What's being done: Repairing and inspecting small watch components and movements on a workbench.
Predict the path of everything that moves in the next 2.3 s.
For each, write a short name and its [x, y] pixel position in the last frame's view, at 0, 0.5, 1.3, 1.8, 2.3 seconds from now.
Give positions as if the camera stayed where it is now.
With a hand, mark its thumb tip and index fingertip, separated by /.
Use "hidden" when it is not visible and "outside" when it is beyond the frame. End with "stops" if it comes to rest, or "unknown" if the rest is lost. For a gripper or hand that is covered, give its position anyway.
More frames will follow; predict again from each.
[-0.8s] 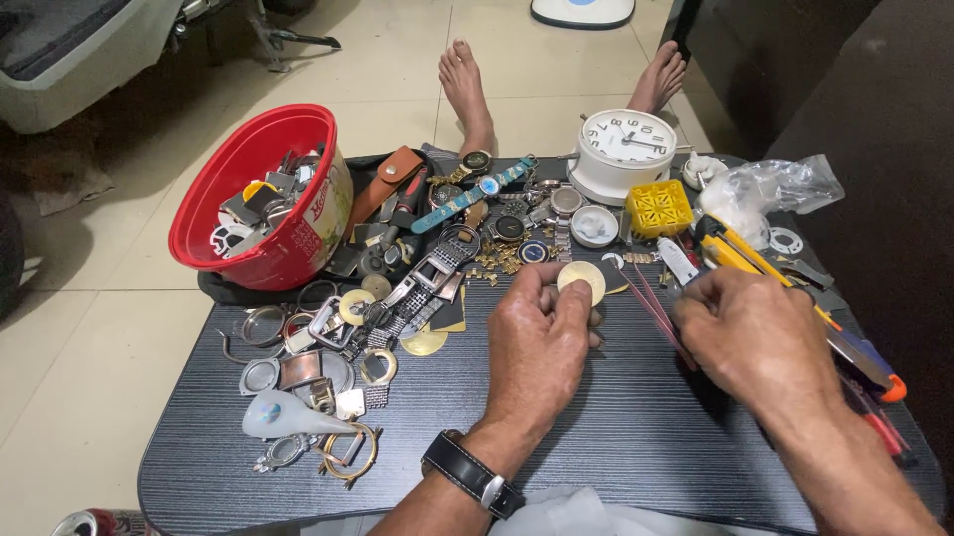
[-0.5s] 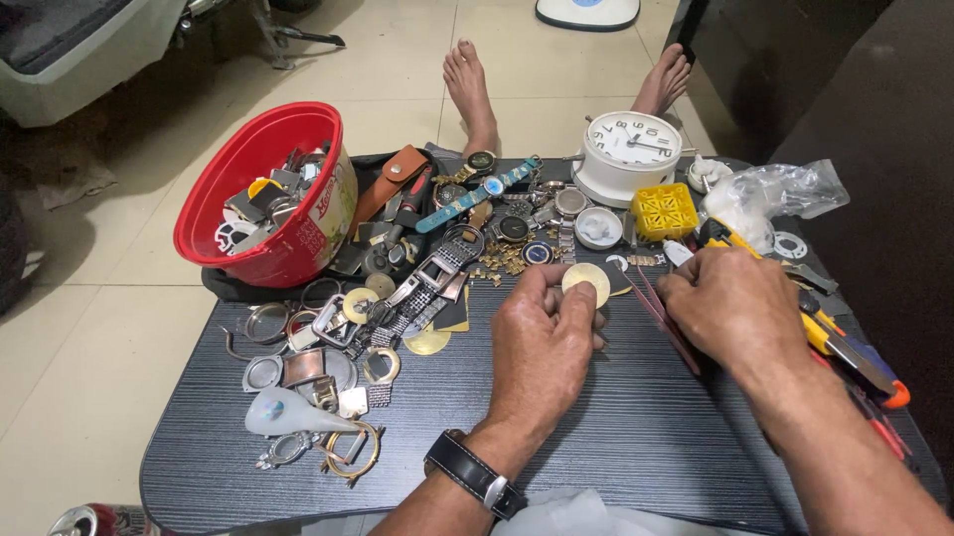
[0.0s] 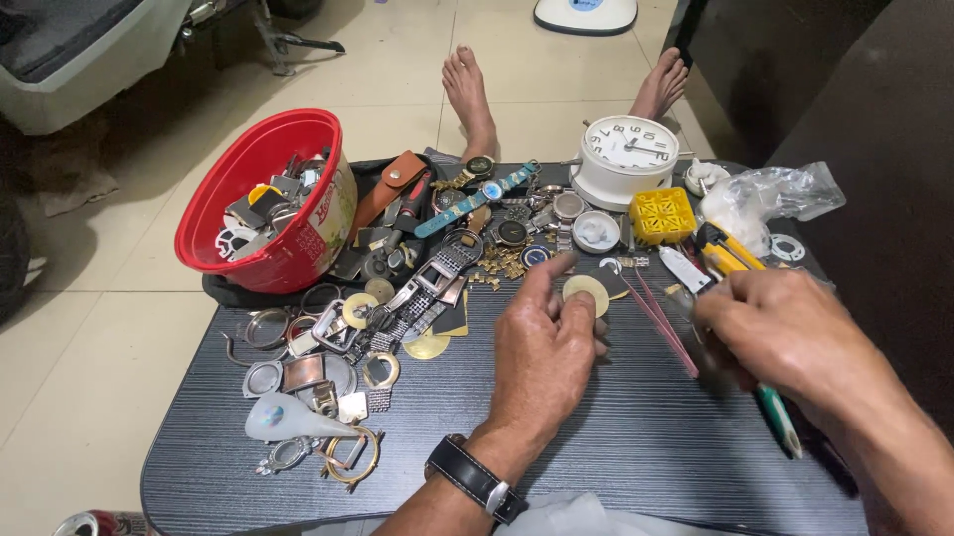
round gold watch dial: [584, 295] [575, 310] [573, 292] [572, 281] [581, 293]
left hand: [587, 300]/[577, 255] [567, 279]/[576, 294] [598, 295]/[593, 313] [572, 298]/[553, 251] [570, 292]/[576, 276]
right hand: [707, 315]/[699, 350] [610, 325]/[599, 291] [608, 334]/[600, 278] [626, 309]/[615, 286] [611, 312]/[610, 322]

